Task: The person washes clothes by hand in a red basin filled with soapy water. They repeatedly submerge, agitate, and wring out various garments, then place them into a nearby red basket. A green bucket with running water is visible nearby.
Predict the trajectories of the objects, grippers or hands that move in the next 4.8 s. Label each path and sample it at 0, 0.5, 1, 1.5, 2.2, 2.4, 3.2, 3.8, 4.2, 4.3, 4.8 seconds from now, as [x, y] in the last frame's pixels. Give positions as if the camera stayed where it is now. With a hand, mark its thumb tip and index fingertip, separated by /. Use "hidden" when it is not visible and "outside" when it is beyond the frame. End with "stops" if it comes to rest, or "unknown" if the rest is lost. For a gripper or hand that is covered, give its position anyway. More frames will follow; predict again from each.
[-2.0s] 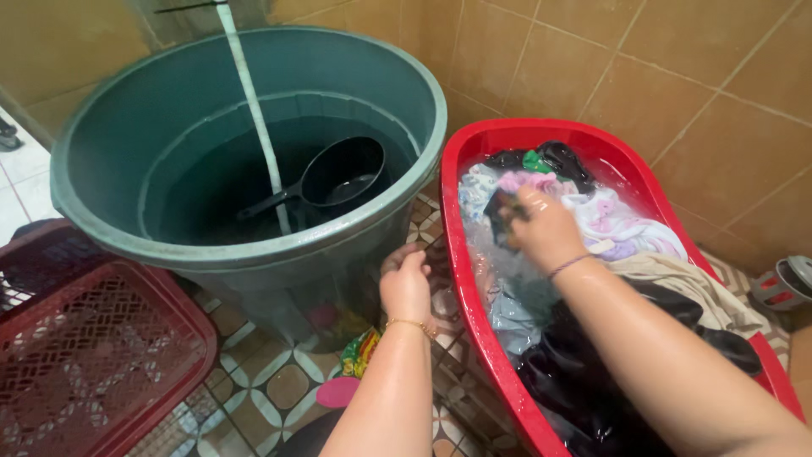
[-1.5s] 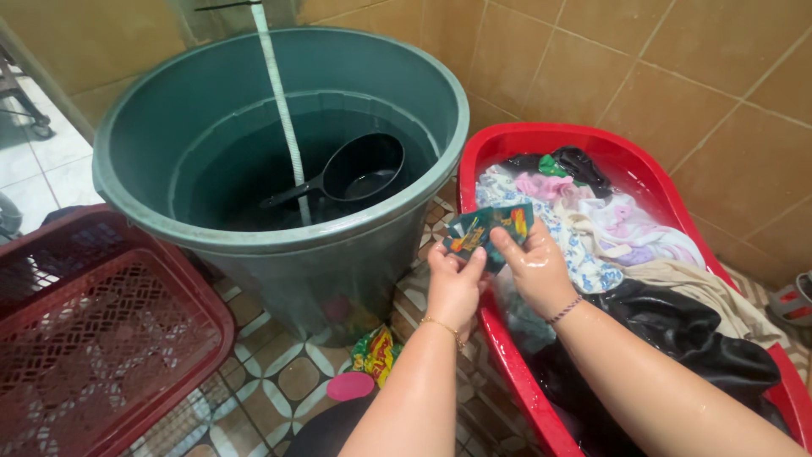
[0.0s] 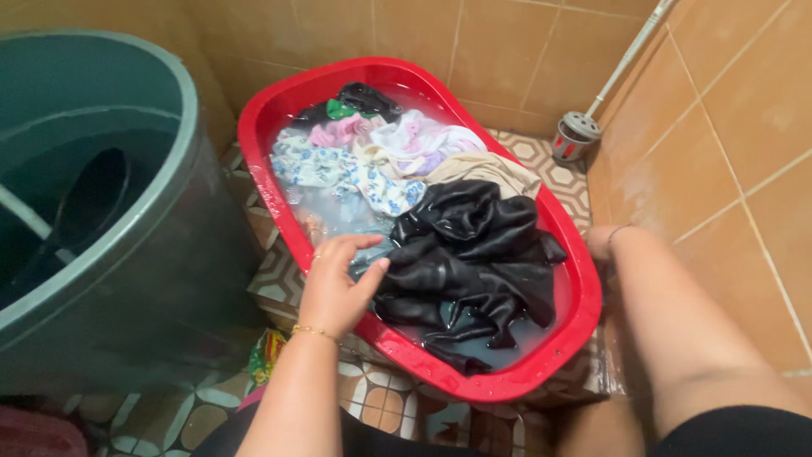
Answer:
blue floral garment: [345, 175] [345, 175] [309, 162] [309, 77] [344, 201] [326, 206] [357, 120] [357, 229] [387, 181] stops
left hand: [384, 264]/[377, 240] [329, 242]/[310, 221] [308, 242]/[296, 226] [342, 248]/[303, 208] [322, 260]/[274, 242] [319, 267]/[300, 270] [322, 265]/[251, 249] [305, 242]/[294, 231] [307, 253]/[297, 235] [309, 248]/[298, 230] [318, 246]/[294, 217]
right hand: [576, 259]/[562, 253] [450, 152]/[445, 138] [345, 205]/[344, 194] outside [343, 205]/[346, 194] [344, 219]/[331, 195] outside [361, 229]/[344, 176] [350, 233]/[337, 218] stops

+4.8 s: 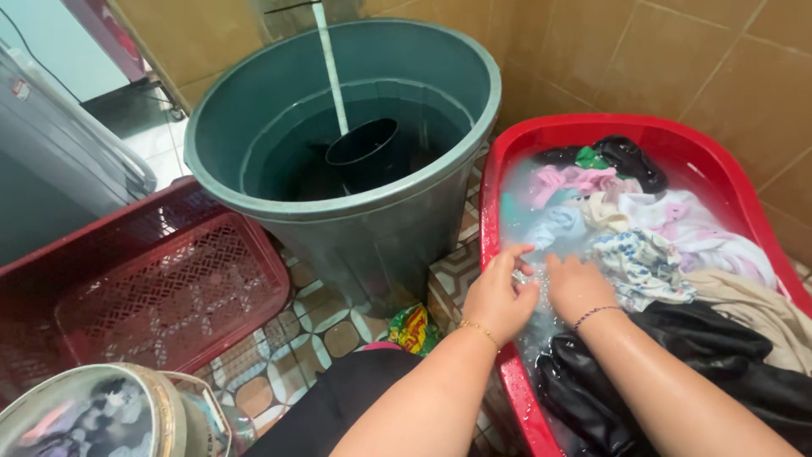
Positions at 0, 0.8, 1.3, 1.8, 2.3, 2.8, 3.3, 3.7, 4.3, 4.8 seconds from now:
blue floral garment: [637, 264] [645, 216] [591, 261] [634, 238] [582, 269] [587, 254] [589, 285] [576, 260] [578, 258] [576, 244]
left hand: [537, 286]/[531, 249] [553, 255]/[532, 222] [530, 256]/[519, 222] [595, 308]/[539, 219] [573, 279]/[564, 241] [536, 208]/[584, 223] [572, 263]/[601, 272] [592, 307]/[582, 275] [585, 280]/[587, 267] [582, 274]/[575, 268]
right hand: [557, 283]/[555, 268] [750, 144]/[762, 131] [553, 278]/[549, 264] [665, 187]/[638, 195] [586, 293]/[605, 228] [560, 275]/[581, 248] [576, 235]/[574, 211] [534, 252]/[550, 250] [575, 244]/[539, 191] [516, 231]/[536, 249]

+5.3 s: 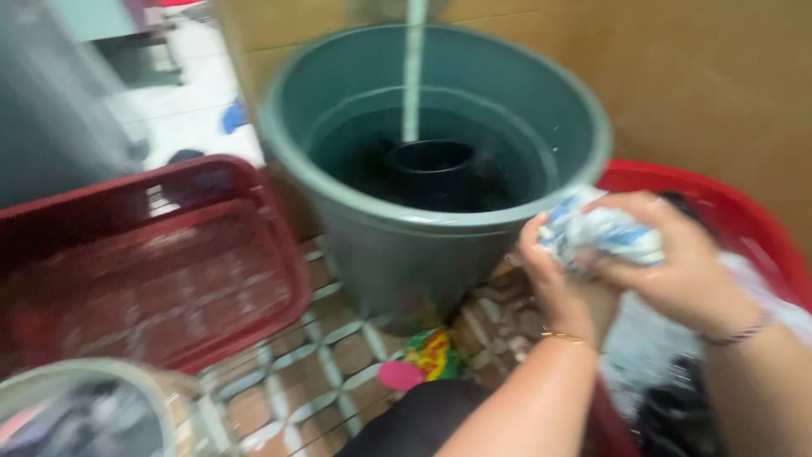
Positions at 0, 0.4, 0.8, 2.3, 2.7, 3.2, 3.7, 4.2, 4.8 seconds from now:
blue floral garment: [594, 231] [309, 129] [239, 267] stops
small white and pink garment: hidden hidden hidden [695, 285] [651, 286] [673, 328] [665, 312] [710, 278] [776, 241]
left hand: [605, 242]/[547, 219] [552, 237]/[550, 224] [619, 282]/[603, 267] [654, 329]/[637, 289] [655, 306]/[637, 280] [664, 318]/[658, 330] [662, 309]/[643, 295] [648, 299]/[634, 282] [647, 300]/[633, 283]
right hand: [579, 261]/[587, 213] [284, 138]/[290, 24] [562, 175]/[582, 110] [694, 262]/[714, 246] [647, 311]/[646, 301] [704, 317]/[694, 309] [633, 338]/[628, 315] [730, 249]/[736, 226] outside

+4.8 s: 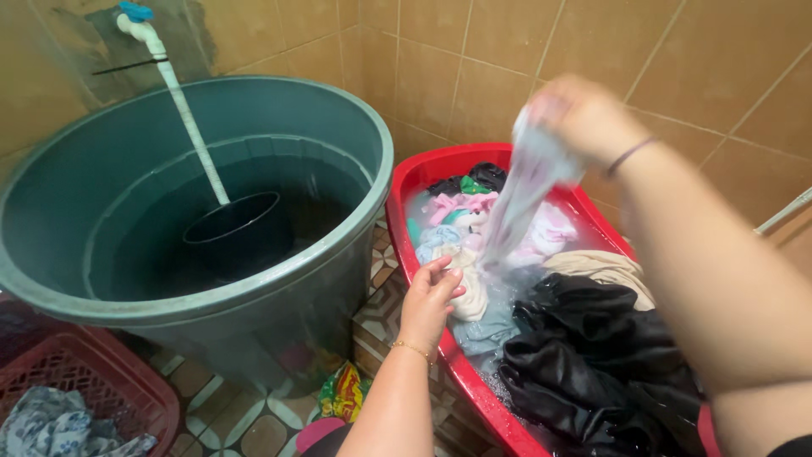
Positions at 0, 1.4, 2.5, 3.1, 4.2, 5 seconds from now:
small white and pink garment: [527, 184] [477, 266] [480, 291] [445, 279] outside outside
white garment with pink trim: [548, 232] [548, 232] [548, 232] [548, 232] hidden [528, 246]
left hand: [457, 272]/[450, 259] [463, 290]/[433, 252] [472, 274]/[494, 281] [488, 302]/[477, 295] [420, 263]/[421, 258] [473, 280]/[463, 266]
right hand: [542, 119]/[540, 112] [498, 267]/[501, 210] [510, 256]/[462, 236] [458, 271]/[451, 280] [245, 237]/[208, 179] [534, 225]/[530, 228]

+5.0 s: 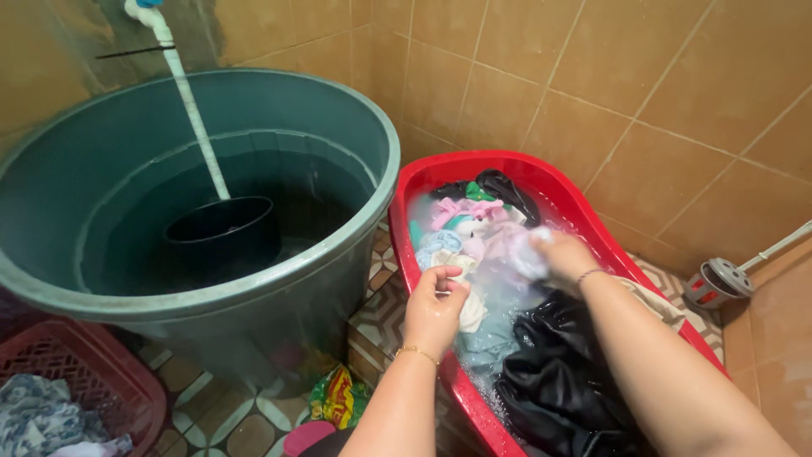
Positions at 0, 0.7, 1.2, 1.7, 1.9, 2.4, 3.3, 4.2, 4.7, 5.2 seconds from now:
white garment with pink trim: [528, 254] [495, 302] [487, 309] [512, 286] [503, 261] [478, 285] [473, 291] [499, 296] [482, 301] [521, 234]
left hand: [468, 288]/[459, 273] [468, 299]/[465, 282] [457, 305]/[459, 276] [471, 296]/[469, 283] [428, 271]/[432, 263] [415, 258]/[431, 236] [451, 341]/[454, 317] [417, 280]/[415, 271] [438, 296]/[419, 278] [502, 323]/[460, 251]
right hand: [535, 234]/[531, 236] [536, 292]/[520, 277] [484, 321]/[491, 315] [541, 223]/[538, 227] [582, 188]/[582, 194] [541, 265]/[533, 247] [492, 279]/[483, 279] [510, 299]/[509, 286] [484, 266]/[483, 268] [584, 165]/[546, 174]

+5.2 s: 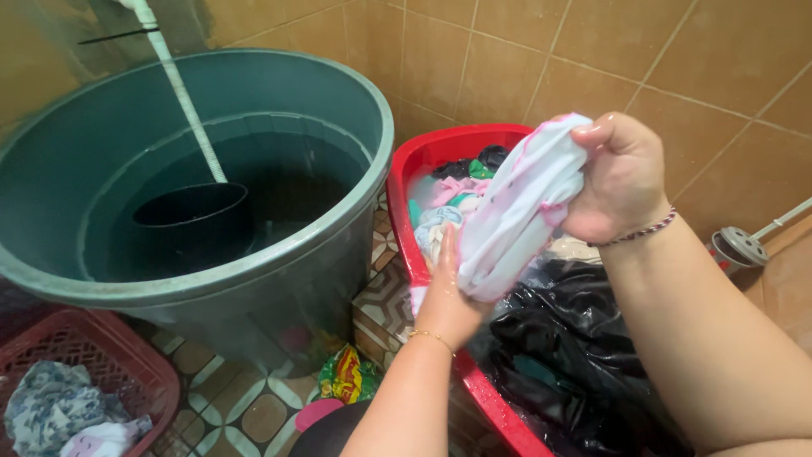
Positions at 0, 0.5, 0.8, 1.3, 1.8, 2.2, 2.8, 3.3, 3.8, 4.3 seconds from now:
white garment with pink trim: [520, 209] [478, 277] [491, 267] [535, 188] [479, 261] [484, 254] [502, 274] [491, 272] [495, 265] [297, 215]
left hand: [502, 299]/[458, 228] [475, 297]/[444, 233] [466, 284]/[442, 234] [462, 248]/[437, 230] [423, 239]/[432, 236] [434, 247]/[455, 277] [476, 245]/[507, 262] [527, 312]/[507, 301] [517, 304]/[485, 279] [379, 242]/[386, 239]
right hand: [583, 133]/[544, 144] [495, 300]/[480, 262] [532, 256]/[537, 211] [603, 137]/[609, 90] [494, 272]/[478, 251] [470, 282]/[461, 257] [513, 265]/[508, 226] [483, 260]/[488, 251] [484, 265]/[496, 257] [159, 190]/[185, 166]

